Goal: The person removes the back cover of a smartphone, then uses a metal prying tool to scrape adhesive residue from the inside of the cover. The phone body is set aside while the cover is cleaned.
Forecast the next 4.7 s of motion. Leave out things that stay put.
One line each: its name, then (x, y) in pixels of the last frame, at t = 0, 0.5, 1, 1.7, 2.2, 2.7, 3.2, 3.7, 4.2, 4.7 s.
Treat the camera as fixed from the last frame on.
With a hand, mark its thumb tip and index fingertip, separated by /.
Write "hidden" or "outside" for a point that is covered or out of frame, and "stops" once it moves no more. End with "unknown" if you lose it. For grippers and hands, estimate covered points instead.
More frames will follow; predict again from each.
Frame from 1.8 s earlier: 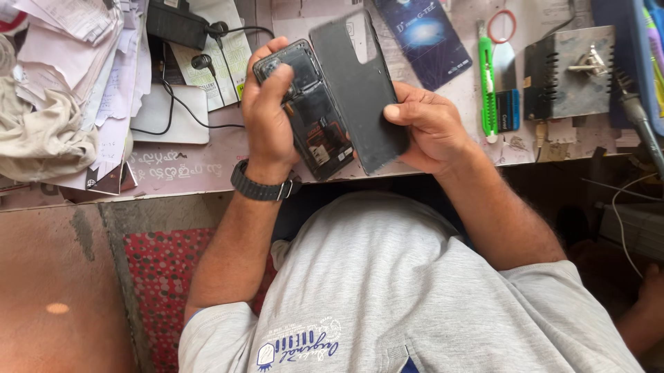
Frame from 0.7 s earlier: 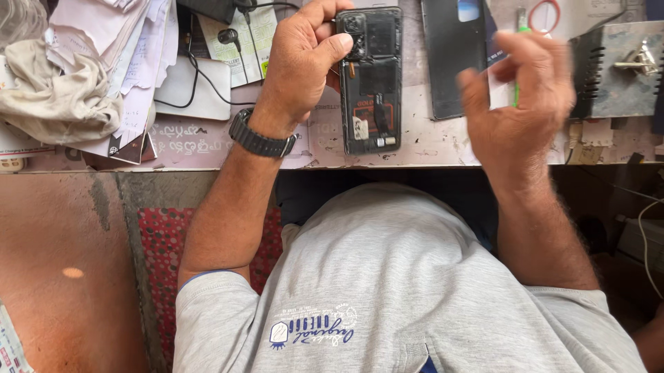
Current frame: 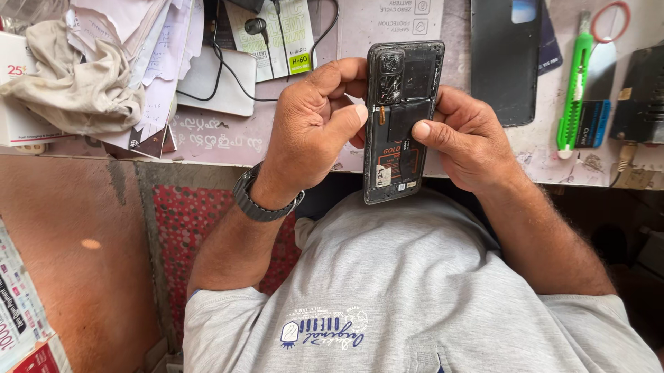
smartphone body with exposed internals: (400, 122) (398, 124) (391, 124) (390, 125) (396, 126) (422, 122) (440, 115) (426, 124) (416, 117) (421, 119)
small thin metal prying tool: (354, 99) (354, 112) hidden hidden (355, 116) hidden hidden hidden hidden hidden
left hand: (362, 107)/(380, 70) (359, 120)/(374, 87) (363, 116)/(363, 90) (362, 120)/(368, 91) (368, 124)/(373, 84) (400, 109)/(392, 71) (431, 119)/(412, 68) (419, 138)/(411, 84) (381, 117)/(396, 91) (403, 128)/(407, 93)
right hand: (422, 128)/(403, 105) (420, 129)/(403, 108) (408, 135)/(402, 117) (407, 133)/(401, 118) (416, 128)/(403, 108) (440, 103)/(403, 101) (446, 97)/(421, 111) (444, 105)/(404, 91) (438, 107)/(412, 78) (443, 104)/(410, 82)

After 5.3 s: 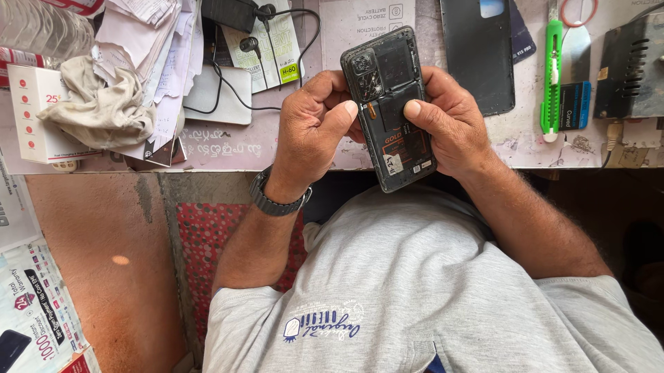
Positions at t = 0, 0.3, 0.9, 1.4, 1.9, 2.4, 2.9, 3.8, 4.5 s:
smartphone body with exposed internals: (390, 110) (385, 108) (387, 110) (386, 105) (376, 101) (372, 93) (376, 82) (427, 50) (426, 58)
black phone back cover: (477, 48) (477, 48) (477, 48) (477, 48) (477, 48) (477, 48) (482, 42) (497, 49) (363, 89)
left hand: (350, 105)/(365, 89) (363, 110)/(364, 84) (348, 106)/(363, 83) (343, 97)/(358, 76) (360, 108)/(364, 67) (350, 99)/(352, 56) (367, 91)/(370, 62) (418, 57)/(400, 28) (347, 86)/(352, 63)
right hand: (414, 103)/(398, 81) (407, 111)/(397, 82) (411, 101)/(393, 82) (414, 98)/(394, 77) (408, 124)/(393, 71) (457, 95)/(474, 54) (457, 93)/(531, 17) (524, 60)/(526, 44) (378, 128)/(389, 99)

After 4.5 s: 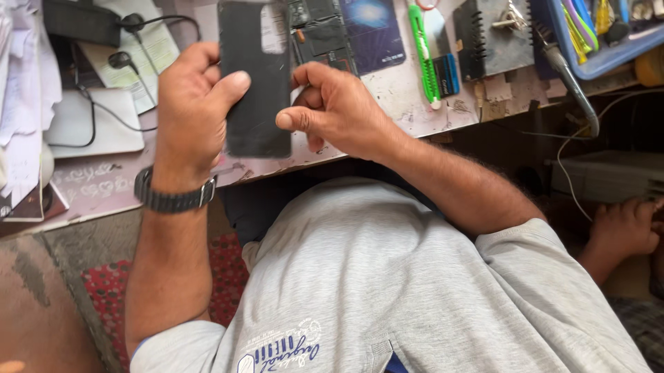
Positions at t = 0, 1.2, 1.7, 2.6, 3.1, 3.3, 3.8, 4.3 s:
black phone back cover: (256, 79) (241, 103) (240, 106) (230, 111) (236, 122) (244, 126) (237, 123) (256, 137)
small thin metal prying tool: hidden hidden hidden (222, 100) (231, 104) (239, 108) hidden hidden
left hand: (240, 81)/(240, 57) (239, 85)/(223, 78) (239, 86)/(227, 97) (229, 115)/(223, 88) (241, 112)/(241, 96) (247, 111)/(243, 101) (243, 110)/(240, 101) (257, 104)/(250, 107)
right hand: (285, 120)/(290, 91) outside outside/(312, 327) (280, 104)/(301, 51) (278, 83)/(276, 60) (266, 88)/(267, 77) (270, 88)/(272, 40) (278, 103)/(279, 69)

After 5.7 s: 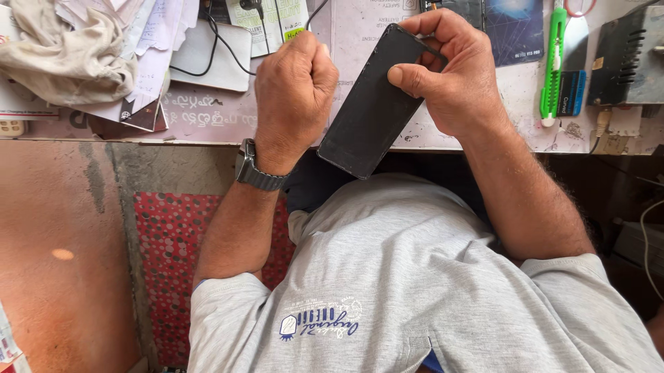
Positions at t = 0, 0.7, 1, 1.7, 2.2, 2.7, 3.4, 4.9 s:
black phone back cover: (378, 102) (375, 105) (378, 112) (371, 107) (367, 108) (368, 107) (362, 106) (367, 115)
left hand: (324, 49)/(314, 68) (336, 63)/(331, 72) (307, 64)/(297, 77) (342, 79)/(338, 86) (325, 64)/(320, 71) (354, 77)/(341, 82) (336, 72)/(335, 72) (300, 40)/(292, 54)
right hand: (393, 73)/(405, 33) (382, 79)/(391, 50) (388, 82)/(394, 43) (371, 92)/(374, 58) (365, 99)/(369, 76) (369, 98)/(371, 70) (360, 95)/(364, 73) (366, 105)/(367, 83)

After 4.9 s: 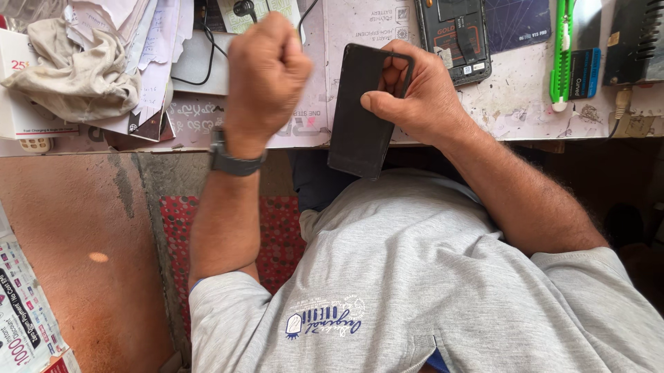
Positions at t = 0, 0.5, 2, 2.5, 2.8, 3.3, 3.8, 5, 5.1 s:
left hand: (295, 39)/(288, 54) (334, 73)/(330, 81) (334, 61)/(331, 65) (331, 56)/(327, 68) (331, 49)/(331, 59) (334, 56)/(331, 63) (332, 51)/(328, 61) (339, 40)/(334, 51) (343, 38)/(336, 50)
right hand: (367, 99)/(366, 77) (364, 99)/(364, 75) (366, 100)/(367, 78) (361, 102)/(364, 82) (362, 97)/(360, 75) (360, 104)/(369, 88) (363, 97)/(365, 80) (367, 87)/(372, 69) (369, 85)/(373, 67)

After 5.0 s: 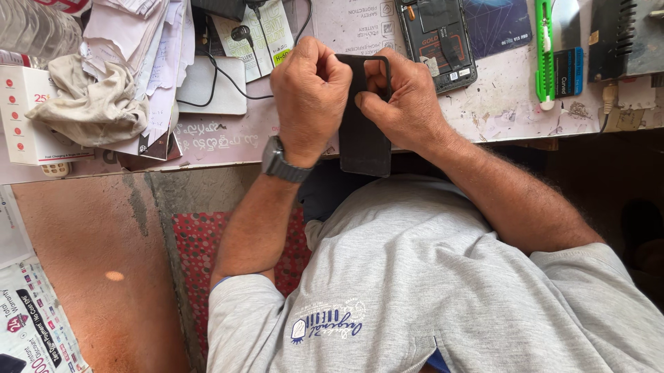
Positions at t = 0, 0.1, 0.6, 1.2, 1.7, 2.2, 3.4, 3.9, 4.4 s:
black phone back cover: (364, 115) (364, 114) (364, 120) (366, 115) (367, 116) (360, 117) (357, 117) (361, 109) (367, 134)
left hand: (332, 55)/(328, 65) (336, 53)/(330, 64) (336, 64)/(335, 67) (339, 56)/(344, 61) (345, 56)/(342, 64) (343, 53)/(339, 59) (344, 55)/(343, 63) (332, 57)/(325, 64) (252, 154)/(253, 164)
right hand: (363, 97)/(366, 79) (364, 95)/(367, 78) (354, 84)/(362, 83) (361, 77)/(367, 78) (362, 80)/(370, 81) (359, 75)/(369, 80) (360, 76)/(370, 80) (368, 69)/(378, 76) (369, 88)/(367, 85)

